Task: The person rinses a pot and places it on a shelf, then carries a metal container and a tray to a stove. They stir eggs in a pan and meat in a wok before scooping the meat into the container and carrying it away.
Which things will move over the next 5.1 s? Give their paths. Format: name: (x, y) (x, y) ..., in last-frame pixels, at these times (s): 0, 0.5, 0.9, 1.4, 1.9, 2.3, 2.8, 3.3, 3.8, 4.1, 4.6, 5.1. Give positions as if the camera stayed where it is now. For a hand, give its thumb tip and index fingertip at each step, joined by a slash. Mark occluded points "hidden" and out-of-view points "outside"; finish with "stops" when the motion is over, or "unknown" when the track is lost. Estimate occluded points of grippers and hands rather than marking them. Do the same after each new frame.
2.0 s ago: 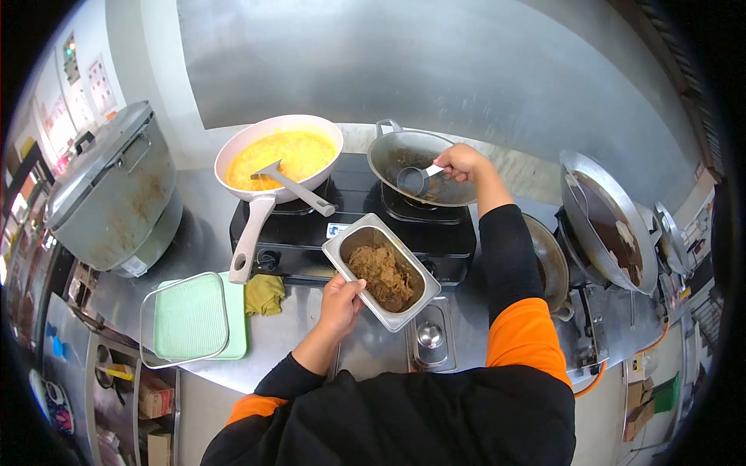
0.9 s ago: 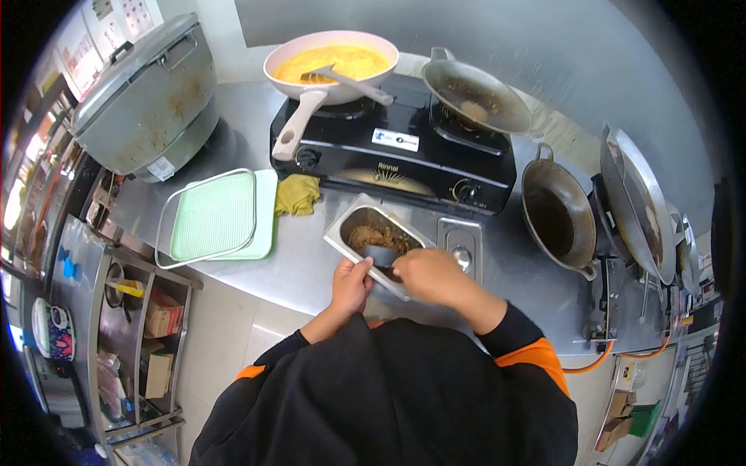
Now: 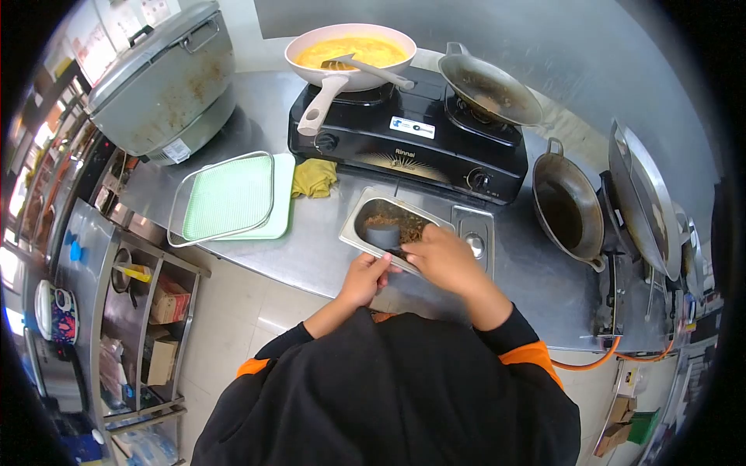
rectangular steel lid: (474, 242) (475, 252) (505, 292) (548, 270) (405, 229) (416, 214) (400, 233) stops
gray slotted spatula: (366, 68) (366, 68) (366, 68) (366, 68) (366, 68) (366, 68) (366, 68) (366, 68) (347, 40) (326, 50) (304, 38) (361, 21)
left hand: (389, 255)/(391, 264) (336, 241)/(339, 233) (343, 242)/(348, 235) (347, 243)/(352, 227) (341, 231)/(350, 230) (326, 210)/(333, 200) (367, 243)/(357, 215) (314, 196)/(296, 170) (309, 92)/(328, 101) (322, 101)/(325, 101) stops
right hand: (416, 256)/(414, 246) (462, 290)/(484, 257) (524, 328)/(560, 308) (557, 314)/(557, 300) (457, 244)/(455, 234) (465, 226)/(465, 219) (458, 228)/(451, 220) (434, 148)/(446, 126) (375, 25)/(379, 30) (342, 35)/(350, 37) (304, 34)/(308, 36) (388, 0)/(387, 0)

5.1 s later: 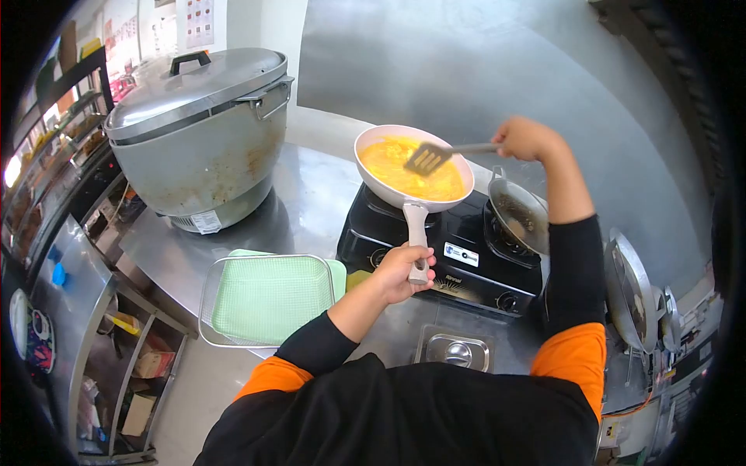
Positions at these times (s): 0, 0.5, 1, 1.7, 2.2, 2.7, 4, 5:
gray slotted spatula: (452, 151) (446, 176) (458, 153) (449, 166) (422, 152) (461, 189) (454, 147) hidden
right hand: (502, 156)/(495, 150) (468, 192)/(467, 192) (499, 158)/(497, 162) (468, 191)/(469, 190) (451, 170)/(447, 165) (514, 192)/(508, 188) (494, 149)/(494, 153) (405, 142)/(404, 142)

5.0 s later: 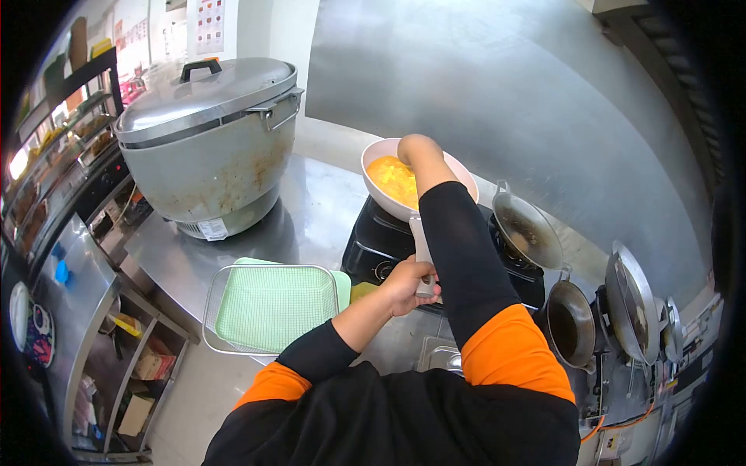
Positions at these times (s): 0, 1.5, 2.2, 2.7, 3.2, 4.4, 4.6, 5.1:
gray slotted spatula: hidden (460, 172) (466, 185) (424, 164) (468, 182) (449, 167) (446, 165) (428, 201)
right hand: (412, 156)/(410, 156) (502, 183)/(498, 180) (483, 207)/(483, 207) (451, 183)/(450, 177) (523, 191)/(515, 180) (418, 162)/(419, 160) (456, 151)/(460, 152) (458, 217)/(458, 217)

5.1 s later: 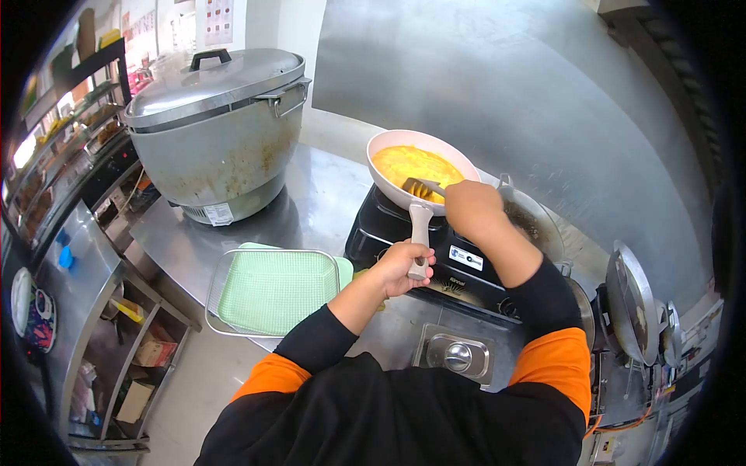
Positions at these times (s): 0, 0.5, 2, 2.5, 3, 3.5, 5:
rectangular steel food container: (453, 358) (453, 358) (453, 358) (445, 370) (449, 372) (372, 450) hidden
rectangular steel lid: (456, 355) (456, 355) (456, 355) (453, 361) (450, 366) (369, 446) hidden
gray slotted spatula: (430, 188) (429, 157) (450, 200) (450, 200) (450, 200) (450, 200) hidden
left hand: (431, 251)/(429, 249) (430, 251)/(429, 249) (426, 254)/(427, 257) (400, 288)/(402, 282) (440, 392)/(423, 374) outside/(334, 446) unknown
right hand: (459, 203)/(458, 203) (449, 168)/(449, 171) (502, 329)/(503, 318) (471, 354)/(476, 357) (469, 361)/(467, 359) (392, 447)/(393, 446) unknown

